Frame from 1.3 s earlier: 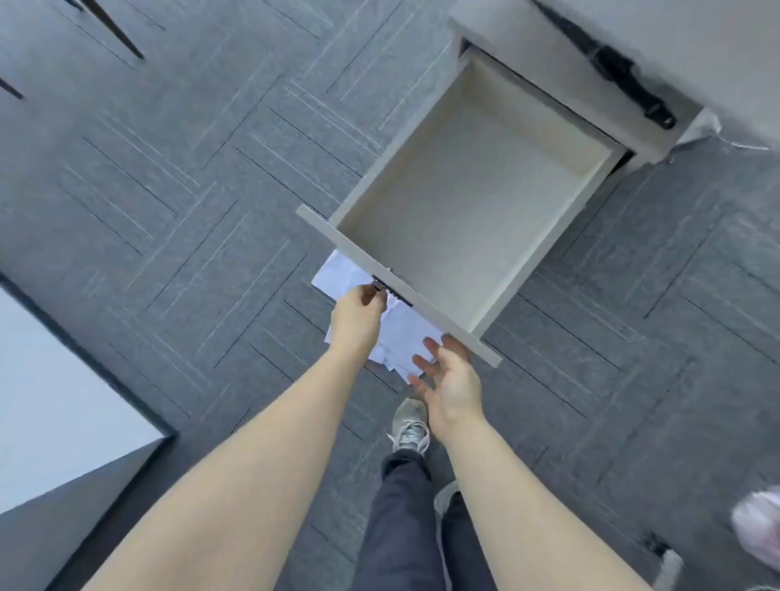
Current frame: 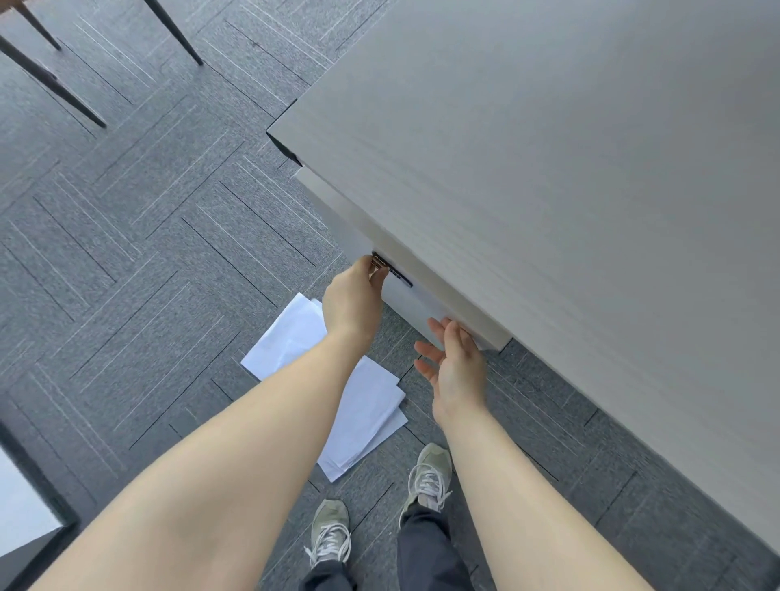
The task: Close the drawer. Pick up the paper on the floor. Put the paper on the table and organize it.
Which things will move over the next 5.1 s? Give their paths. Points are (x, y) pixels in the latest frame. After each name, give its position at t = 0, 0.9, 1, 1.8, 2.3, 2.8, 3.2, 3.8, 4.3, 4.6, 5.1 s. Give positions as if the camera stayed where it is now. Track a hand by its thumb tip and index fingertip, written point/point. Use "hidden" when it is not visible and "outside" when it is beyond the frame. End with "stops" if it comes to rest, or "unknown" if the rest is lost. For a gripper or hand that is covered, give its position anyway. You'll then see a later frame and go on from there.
stack of white paper sheets: (341, 392) (341, 392) (341, 392) (346, 385) (346, 385) (352, 376) (325, 348) (587, 116) (548, 222) (533, 260) (686, 130)
left hand: (380, 266)/(373, 268) (331, 319)/(338, 330) (293, 365)/(295, 378) (278, 352)/(258, 339) (293, 377)/(294, 367) (252, 365)/(256, 358) (84, 361)/(100, 343) unknown
right hand: (454, 322)/(440, 317) (411, 337)/(411, 333) (374, 362)/(373, 359) (368, 425)/(387, 443) (350, 410)/(355, 413) (357, 417)/(356, 418) (183, 489)/(252, 429) unknown

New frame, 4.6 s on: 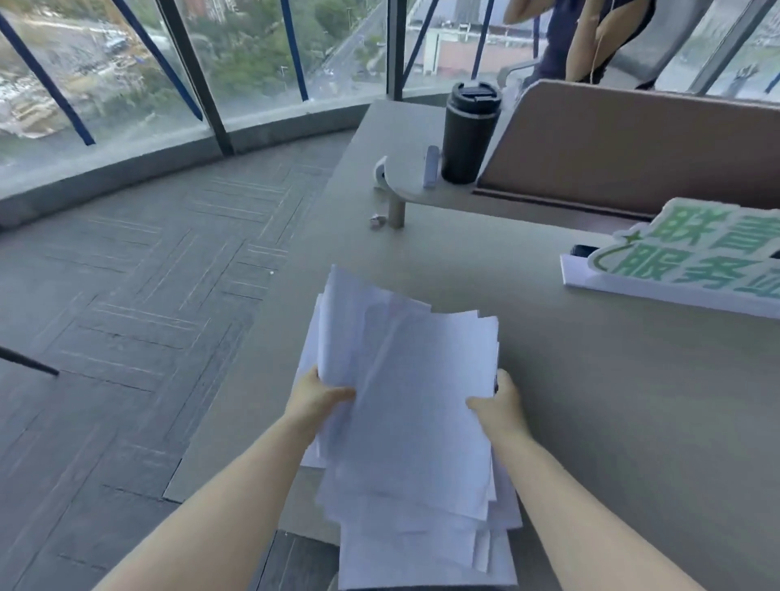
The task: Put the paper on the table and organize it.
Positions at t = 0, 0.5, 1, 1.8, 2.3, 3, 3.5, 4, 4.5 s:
stack of white paper sheets: (412, 433) (435, 311) (417, 377) (417, 274) (423, 280) (423, 272) (416, 297) (384, 281) (352, 303)
left hand: (359, 395)/(348, 377) (405, 309)/(422, 297) (370, 354)/(376, 338) (359, 284)/(341, 240) (365, 295)/(359, 260) (361, 249)/(342, 240) (341, 295)/(335, 277) (314, 282)/(308, 278) (286, 293)/(287, 287)
right hand: (470, 404)/(472, 386) (489, 331)/(484, 316) (455, 349)/(450, 334) (461, 286)/(464, 282) (468, 293)/(465, 283) (490, 258)/(494, 266) (485, 313)/(483, 309) (451, 303)/(445, 303) (410, 310)/(412, 313)

